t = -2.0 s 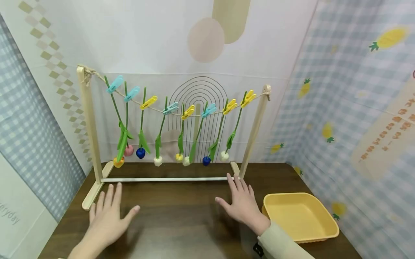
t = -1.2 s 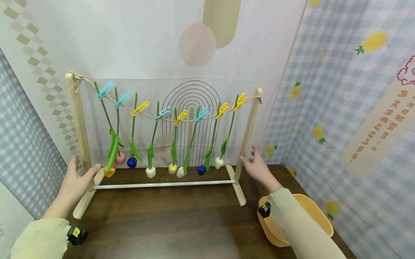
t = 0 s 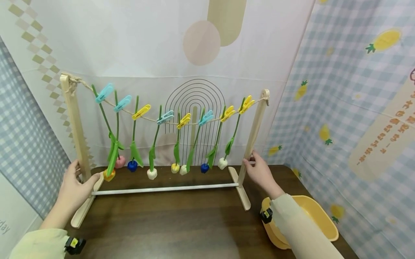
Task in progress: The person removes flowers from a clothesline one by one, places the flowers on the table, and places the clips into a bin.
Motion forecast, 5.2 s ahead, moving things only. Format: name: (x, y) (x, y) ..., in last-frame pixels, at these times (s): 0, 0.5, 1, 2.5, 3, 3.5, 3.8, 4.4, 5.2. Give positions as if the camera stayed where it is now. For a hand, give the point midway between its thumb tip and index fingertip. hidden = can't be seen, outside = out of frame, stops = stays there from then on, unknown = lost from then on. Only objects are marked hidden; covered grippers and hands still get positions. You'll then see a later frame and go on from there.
wooden clothesline rack: (169, 189) (168, 194) (166, 195) (167, 202) stops
left hand: (92, 165) (85, 165) (78, 175) (75, 181) (74, 184) unknown
right hand: (246, 155) (249, 163) (250, 167) (256, 175) (255, 176) (257, 185) (261, 178) (267, 147) (266, 120)

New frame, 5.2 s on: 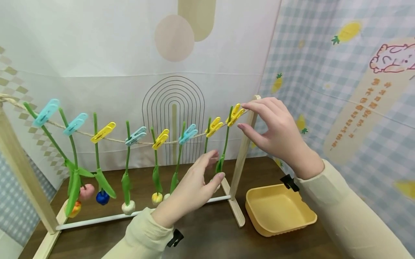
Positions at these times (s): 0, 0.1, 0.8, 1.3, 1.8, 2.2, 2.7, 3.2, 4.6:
white tulip: (223, 156) (223, 156) (223, 156) (226, 166) (222, 163) (220, 163) (218, 164) (207, 176) (152, 236)
yellow clothespin: (236, 114) (236, 114) (234, 116) (237, 118) (236, 120) (236, 123) (234, 127) (243, 122) (264, 183)
left hand: (223, 162) (224, 157) (230, 150) (231, 152) (228, 153) (226, 154) (224, 156) (217, 170) (160, 238)
right hand: (242, 116) (241, 114) (239, 108) (240, 110) (240, 114) (241, 119) (241, 123) (248, 122) (265, 182)

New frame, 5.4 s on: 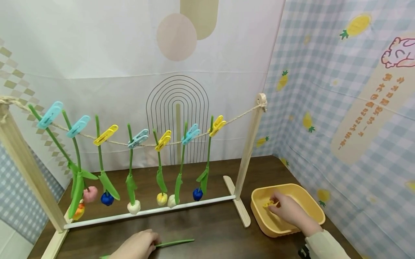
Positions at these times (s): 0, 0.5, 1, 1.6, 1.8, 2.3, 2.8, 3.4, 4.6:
white tulip: (149, 248) (149, 249) (139, 251) stops
yellow clothespin: (269, 204) (269, 208) (270, 215) stops
blue tulip: (207, 165) (207, 165) (207, 165) (207, 165) (207, 165) (207, 165) (207, 165) (211, 172) (207, 174)
yellow clothespin: (218, 126) (218, 126) (218, 126) (218, 126) (218, 126) (218, 126) (219, 128) (221, 132) (221, 137)
left hand: (158, 248) (160, 248) (177, 237) (205, 189) (209, 177) (211, 159) (214, 157) (216, 160) (215, 164)
right hand: (270, 205) (272, 208) (262, 192) (242, 153) (236, 141) (223, 125) (222, 122) (224, 123) (226, 133)

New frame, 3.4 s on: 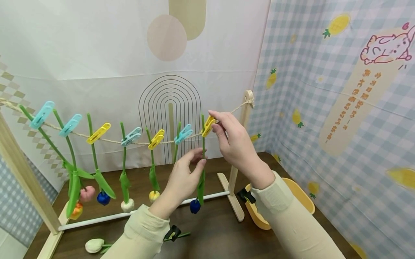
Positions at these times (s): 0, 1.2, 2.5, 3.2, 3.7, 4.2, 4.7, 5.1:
blue tulip: (203, 167) (199, 169) (186, 185) (153, 230) (142, 249) (139, 251) stops
yellow clothespin: (209, 127) (209, 131) (227, 140) (254, 176) (264, 197) (260, 202) (260, 206) (260, 206)
left hand: (207, 155) (206, 159) (196, 181) (170, 228) (155, 252) (151, 255) (151, 256) unknown
right hand: (213, 119) (214, 128) (233, 139) (257, 175) (264, 193) (262, 201) (261, 206) (263, 207)

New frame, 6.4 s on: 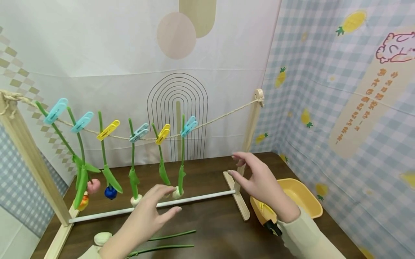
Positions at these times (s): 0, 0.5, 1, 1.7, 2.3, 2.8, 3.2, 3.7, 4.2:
white tulip: (182, 163) (182, 163) (182, 163) (182, 163) (185, 169) (184, 168) (184, 169) (184, 169) (181, 173)
light blue clothespin: (189, 127) (189, 127) (189, 127) (190, 130) (192, 134) (192, 134) (191, 137) (190, 138) (195, 133)
left hand: (181, 199) (187, 176) (188, 164) (188, 158) (189, 160) (189, 159) (190, 159) (189, 161) (186, 167)
right hand: (233, 164) (217, 144) (200, 133) (192, 128) (196, 125) (196, 127) (196, 133) (196, 136) (202, 133)

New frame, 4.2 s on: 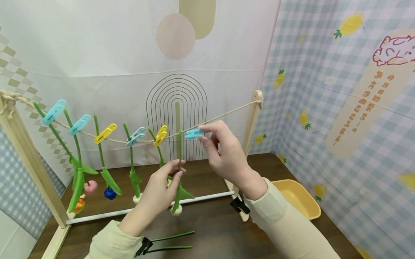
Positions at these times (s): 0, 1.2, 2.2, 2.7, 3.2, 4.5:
white tulip: (180, 175) (161, 208) (147, 241) (146, 244) stops
light blue clothespin: (195, 134) (224, 172) (266, 192) (264, 203) (265, 207) hidden
left hand: (185, 168) (174, 206) (168, 241) (166, 245) (165, 246) (171, 216)
right hand: (202, 134) (228, 174) (268, 193) (268, 202) (270, 206) (239, 183)

